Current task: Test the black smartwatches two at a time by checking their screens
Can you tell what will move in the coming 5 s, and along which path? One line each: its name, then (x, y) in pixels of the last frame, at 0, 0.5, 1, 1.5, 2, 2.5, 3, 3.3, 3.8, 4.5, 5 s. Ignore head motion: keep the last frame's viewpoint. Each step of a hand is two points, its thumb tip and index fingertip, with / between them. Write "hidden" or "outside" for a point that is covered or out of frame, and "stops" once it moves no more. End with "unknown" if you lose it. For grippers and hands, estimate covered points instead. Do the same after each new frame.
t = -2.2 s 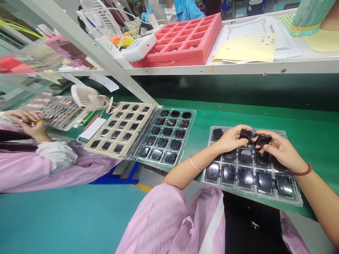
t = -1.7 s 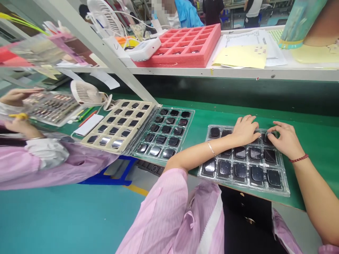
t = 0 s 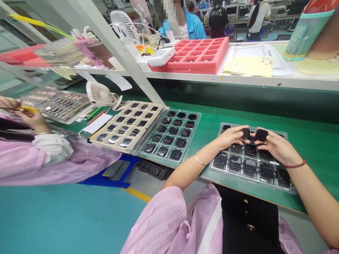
black smartwatch: (261, 135) (261, 138) (262, 137) (261, 141) (262, 140) (261, 141) (262, 141) (261, 141) (258, 140) (261, 139) (260, 142)
left hand: (246, 133)/(249, 127) (247, 135)/(251, 130) (243, 142)/(252, 132) (248, 137)/(251, 135) (245, 140)/(249, 135) (248, 141)/(250, 136) (247, 140)/(250, 135) (243, 139)/(249, 135) (246, 142)/(249, 133) (246, 140)/(250, 132) (245, 139)/(250, 136)
right hand: (263, 136)/(257, 130) (262, 139)/(256, 133) (259, 140)/(256, 132) (260, 138)/(256, 136) (257, 139)/(255, 136) (257, 140)/(254, 137) (256, 142)/(254, 136) (258, 140)/(254, 135) (255, 144)/(252, 135) (257, 142)/(254, 134) (256, 142)/(252, 138)

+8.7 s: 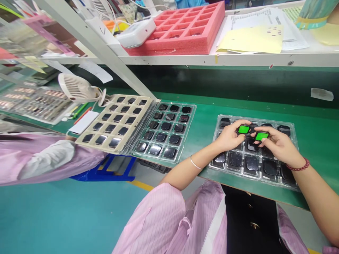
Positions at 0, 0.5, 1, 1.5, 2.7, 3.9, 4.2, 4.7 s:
black smartwatch: (262, 136) (261, 137) (261, 136) (261, 137) (267, 136) (267, 135) (269, 137) (265, 133)
right hand: (258, 139)/(253, 130) (258, 139)/(253, 130) (259, 142)/(253, 130) (259, 140)/(253, 131) (261, 137)/(258, 131) (259, 139)/(258, 131) (261, 137)/(260, 135) (261, 138)/(258, 128)

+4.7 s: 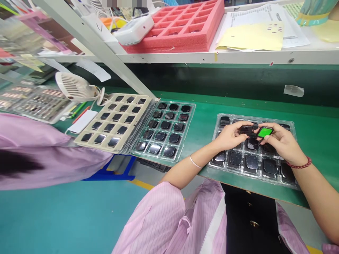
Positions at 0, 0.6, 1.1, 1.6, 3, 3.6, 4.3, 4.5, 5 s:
black smartwatch: (246, 131) (244, 130) (243, 124) (242, 121) (247, 131) stops
black smartwatch: (265, 132) (264, 133) (266, 128) (270, 127) (268, 134) stops
left hand: (248, 137)/(254, 126) (244, 137)/(251, 126) (250, 137)/(249, 118) (236, 115)/(251, 124) (247, 137)/(254, 127) (246, 138)/(253, 127) (247, 136)/(254, 127) (246, 135)/(254, 126) (246, 145)/(254, 126)
right hand: (261, 137)/(258, 127) (261, 136)/(256, 126) (261, 137)/(262, 117) (269, 133)/(267, 119) (259, 137)/(259, 129) (260, 139)/(258, 129) (259, 138)/(258, 131) (259, 140)/(259, 132) (261, 138)/(260, 127)

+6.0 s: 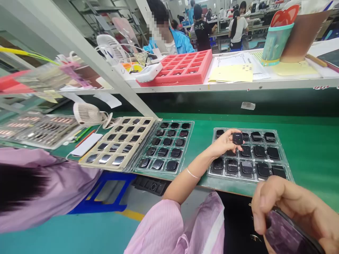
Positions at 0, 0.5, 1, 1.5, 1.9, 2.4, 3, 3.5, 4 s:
black smartwatch: (238, 138) (237, 140) (236, 139) (234, 137) (237, 141) (237, 139) (241, 143) stops
black smartwatch: (289, 234) (256, 148) (264, 145) (272, 142) (255, 143) (254, 141) (252, 144) stops
right hand: outside/(258, 209) (254, 150)/(247, 141) unknown

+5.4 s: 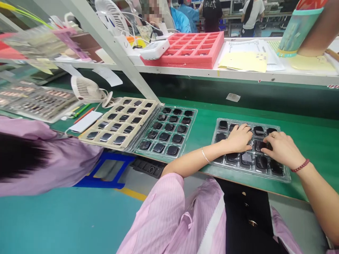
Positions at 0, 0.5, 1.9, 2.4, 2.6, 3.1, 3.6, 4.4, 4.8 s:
black smartwatch: (246, 144) (247, 132) (247, 136) stops
black smartwatch: (262, 146) (261, 132) (261, 140) stops
left hand: (252, 147)/(250, 142) (249, 132)/(250, 124) (248, 136)/(251, 134) (249, 138)/(250, 135) (250, 137)/(250, 135) (249, 138)/(250, 135) (247, 140)/(249, 133) (247, 133)/(250, 134) (247, 134)/(250, 132)
right hand: (262, 147)/(265, 145) (263, 132)/(258, 126) (258, 136)/(254, 135) (256, 138)/(254, 135) (256, 139)/(254, 135) (256, 138)/(253, 136) (255, 141)/(253, 133) (260, 136)/(253, 134) (262, 134)/(255, 133)

